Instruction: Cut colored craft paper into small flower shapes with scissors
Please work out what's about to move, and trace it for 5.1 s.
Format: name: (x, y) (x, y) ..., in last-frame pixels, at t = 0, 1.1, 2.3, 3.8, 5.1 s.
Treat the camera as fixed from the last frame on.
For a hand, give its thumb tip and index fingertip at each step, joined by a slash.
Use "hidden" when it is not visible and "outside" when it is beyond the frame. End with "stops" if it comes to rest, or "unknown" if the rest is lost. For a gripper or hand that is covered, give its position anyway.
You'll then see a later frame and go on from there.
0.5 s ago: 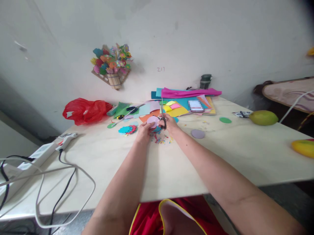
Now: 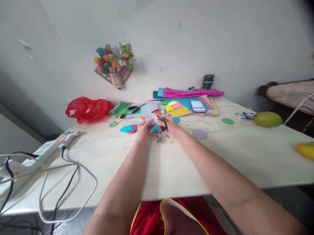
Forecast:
right hand: (155, 123)/(158, 120) (153, 127)/(158, 130) (153, 124)/(157, 129) (154, 127)/(158, 131) (154, 128)/(160, 131)

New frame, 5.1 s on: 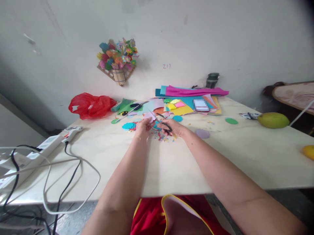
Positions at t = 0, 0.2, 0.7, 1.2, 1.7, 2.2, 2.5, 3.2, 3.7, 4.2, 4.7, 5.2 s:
black-handled scissors: (161, 120) (161, 120) (161, 120) (160, 120) (161, 120) (162, 121) (162, 120) (162, 119) (162, 118) (162, 118) (169, 112) (167, 112)
lilac paper circle: (150, 116) (150, 116) (150, 116) (150, 117) (151, 117) (151, 118) (152, 118) (153, 118) (154, 117) (154, 118) (155, 118) (159, 122)
left hand: (151, 118)/(150, 116) (151, 118)/(150, 116) (150, 118)/(149, 117) (151, 118)/(151, 116) (152, 119)/(150, 115) (152, 119)/(152, 116) (152, 119)/(152, 116) (153, 118)/(152, 117) (155, 118)/(152, 120) (155, 118)/(152, 120) (155, 118)/(152, 119) (160, 123)/(158, 123)
right hand: (156, 126)/(161, 129) (156, 126)/(161, 128) (155, 125)/(160, 128) (156, 125)/(160, 127) (157, 125)/(161, 127) (158, 127)/(161, 127) (158, 127)/(161, 127) (156, 123)/(160, 126) (156, 121)/(161, 125) (154, 123)/(159, 125) (162, 114)/(166, 114) (162, 119)/(164, 114)

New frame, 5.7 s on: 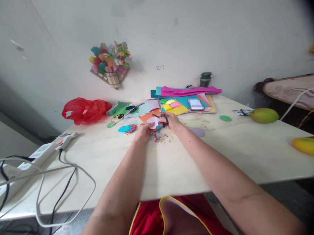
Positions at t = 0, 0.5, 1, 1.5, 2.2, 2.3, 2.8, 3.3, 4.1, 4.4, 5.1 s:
black-handled scissors: (162, 114) (162, 113) (163, 112) (161, 112) (163, 113) (163, 113) (162, 113) (163, 113) (164, 116) (162, 121) (161, 121)
right hand: (158, 120)/(159, 116) (158, 120)/(159, 115) (158, 117)/(159, 115) (157, 116)/(157, 114) (158, 120)/(161, 116) (159, 121)/(161, 115) (159, 120)/(159, 115) (160, 121)/(160, 115) (157, 120)/(161, 121) (159, 124)/(163, 127) (158, 128)/(164, 129)

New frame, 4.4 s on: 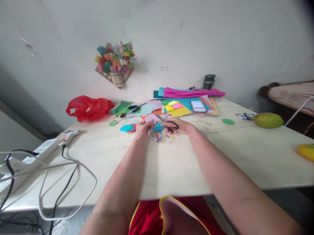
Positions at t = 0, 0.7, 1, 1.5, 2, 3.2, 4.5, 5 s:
right hand: (161, 124)/(165, 128) (160, 128)/(166, 129) (161, 129)/(166, 130) (160, 129)/(165, 129) (160, 129)/(165, 129) (161, 128)/(166, 129) (162, 131)/(166, 132) (163, 131)/(164, 133)

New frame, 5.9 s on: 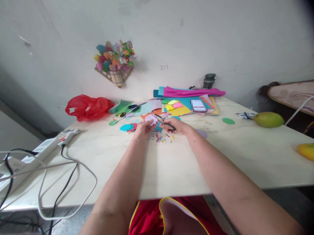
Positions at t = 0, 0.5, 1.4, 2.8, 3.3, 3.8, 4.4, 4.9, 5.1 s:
black-handled scissors: (163, 122) (162, 121) (159, 120) (160, 120) (159, 120) (157, 120) stops
right hand: (160, 130)/(162, 129) (156, 126)/(162, 127) (152, 120)/(156, 126) (156, 122)/(159, 125) (155, 121)/(157, 125) (153, 119)/(156, 125) (151, 119)/(155, 125) stops

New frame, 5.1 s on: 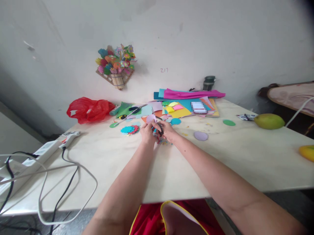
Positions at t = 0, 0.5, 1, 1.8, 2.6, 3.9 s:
black-handled scissors: (158, 123) (159, 121) (168, 116) (166, 115) (164, 119) (162, 123)
lilac paper circle: (151, 119) (151, 119) (154, 122) (160, 126) (154, 121) (151, 121)
left hand: (155, 120)/(151, 125) (153, 120)/(151, 122) (157, 122)/(155, 122) (162, 128)/(160, 127) (155, 121)/(153, 121) (152, 120)/(150, 120)
right hand: (151, 123)/(155, 127) (151, 125)/(156, 126) (161, 119)/(165, 118) (164, 123)/(164, 118) (159, 121)/(162, 124) (158, 128)/(163, 130)

